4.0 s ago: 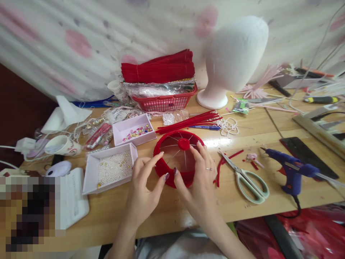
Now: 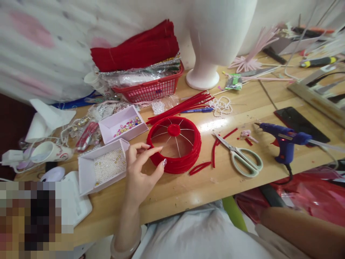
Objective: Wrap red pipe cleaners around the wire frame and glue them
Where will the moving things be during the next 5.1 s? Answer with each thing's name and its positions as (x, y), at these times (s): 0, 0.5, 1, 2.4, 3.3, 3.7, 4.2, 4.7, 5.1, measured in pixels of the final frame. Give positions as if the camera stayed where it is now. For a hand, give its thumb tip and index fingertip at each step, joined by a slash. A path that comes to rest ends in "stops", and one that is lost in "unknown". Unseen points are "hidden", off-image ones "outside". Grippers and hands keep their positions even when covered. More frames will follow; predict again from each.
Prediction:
left hand: (160, 157)/(161, 148) (160, 157)/(162, 148) (160, 157)/(162, 148) (171, 159)/(163, 148) (184, 157)/(191, 153) (185, 156)/(191, 154) stops

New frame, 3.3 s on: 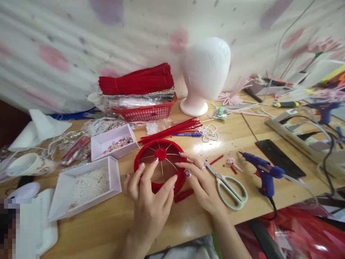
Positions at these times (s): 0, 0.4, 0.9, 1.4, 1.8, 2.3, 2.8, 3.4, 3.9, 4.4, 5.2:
left hand: (168, 182)/(175, 178) (169, 182)/(175, 179) (171, 181)/(174, 179) (171, 180)/(175, 178) (171, 180)/(174, 178) (172, 180)/(174, 177) (142, 186)/(149, 181) (149, 199)/(151, 185) (159, 203)/(152, 185) (156, 201)/(149, 184) (144, 206)/(148, 209)
right hand: (186, 173)/(175, 166) (185, 175)/(175, 166) (186, 174)/(176, 166) (185, 175)/(175, 166) (185, 175)/(175, 166) (186, 175)/(176, 167) (185, 174)/(176, 166) (170, 189)/(174, 165) (174, 177)/(171, 166) (174, 177)/(171, 167) (178, 176)/(173, 163)

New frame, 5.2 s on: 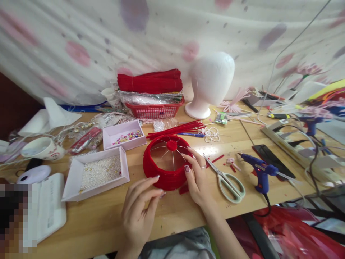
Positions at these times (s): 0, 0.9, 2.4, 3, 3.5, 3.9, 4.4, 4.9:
red pipe-cleaner-wrapped wire frame: (168, 163) (167, 163) (174, 160) stops
left hand: (155, 191)/(161, 192) (150, 198)/(160, 192) (159, 178)/(162, 166) (163, 179)/(163, 162) (160, 178)/(161, 164) (161, 181)/(171, 175) (166, 182)/(175, 179) (175, 191)/(188, 182)
right hand: (185, 167)/(182, 155) (174, 175)/(181, 154) (188, 171)/(186, 160) (184, 172)/(186, 161) (184, 173)/(186, 161) (193, 172)/(193, 159) (192, 166)/(191, 169) (210, 173)/(210, 176)

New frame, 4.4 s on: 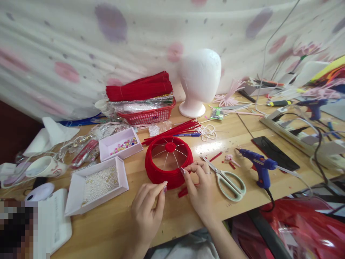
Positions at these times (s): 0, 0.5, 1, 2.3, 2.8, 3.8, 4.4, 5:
red pipe-cleaner-wrapped wire frame: (169, 163) (169, 163) (169, 163) (171, 158) (172, 157) (179, 162) stops
left hand: (160, 189)/(168, 185) (169, 197)/(181, 187) (154, 192)/(156, 195) (173, 170)/(176, 167) (157, 172)/(159, 168) (157, 182)/(163, 180) (158, 185)/(163, 182) (154, 183)/(155, 173)
right hand: (186, 169)/(185, 173) (201, 176)/(203, 178) (215, 168)/(217, 155) (197, 170)/(187, 161) (185, 175)/(185, 180) (189, 176)/(187, 175) (204, 172)/(200, 173) (243, 176)/(236, 170)

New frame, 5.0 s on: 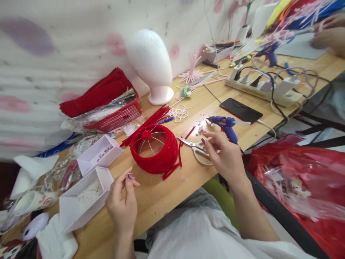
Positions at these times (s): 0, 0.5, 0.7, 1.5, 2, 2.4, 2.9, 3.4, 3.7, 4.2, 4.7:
red pipe-cleaner-wrapped wire frame: (154, 149) (154, 149) (154, 149) (154, 149) (151, 151) (142, 135) (143, 143) (141, 138) (140, 136) (145, 136) (147, 137)
left hand: (129, 176)/(130, 168) (138, 162)/(127, 151) (137, 155)/(135, 145) (138, 152)/(136, 144) (141, 140)/(143, 135) (116, 129)/(112, 127) (118, 128)/(116, 126) (114, 128)/(110, 126) (112, 127)/(108, 126) (118, 128)/(115, 127) (122, 129)/(117, 128)
right hand: (205, 141)/(201, 137) (194, 144)/(187, 139) (189, 147)/(184, 139) (178, 144)/(174, 136) (186, 140)/(189, 131) (163, 131)/(156, 133) (148, 135)/(146, 131) (150, 132)/(145, 126) (144, 137)/(142, 134) (149, 136)/(146, 134) (149, 135)/(149, 130)

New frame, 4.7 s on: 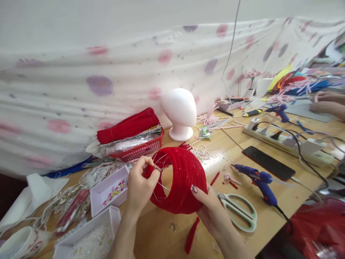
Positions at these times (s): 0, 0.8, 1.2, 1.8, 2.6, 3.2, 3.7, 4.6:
red pipe-cleaner-wrapped wire frame: (176, 180) (175, 185) (173, 179) (172, 182) (176, 186) (177, 186) (177, 192) (177, 192)
left hand: (156, 170)/(152, 168) (154, 170)/(151, 168) (154, 169)/(150, 167) (151, 167)/(146, 166) (158, 178)/(156, 174) (161, 181)/(160, 179) (159, 186)/(161, 183) (163, 188)/(164, 187)

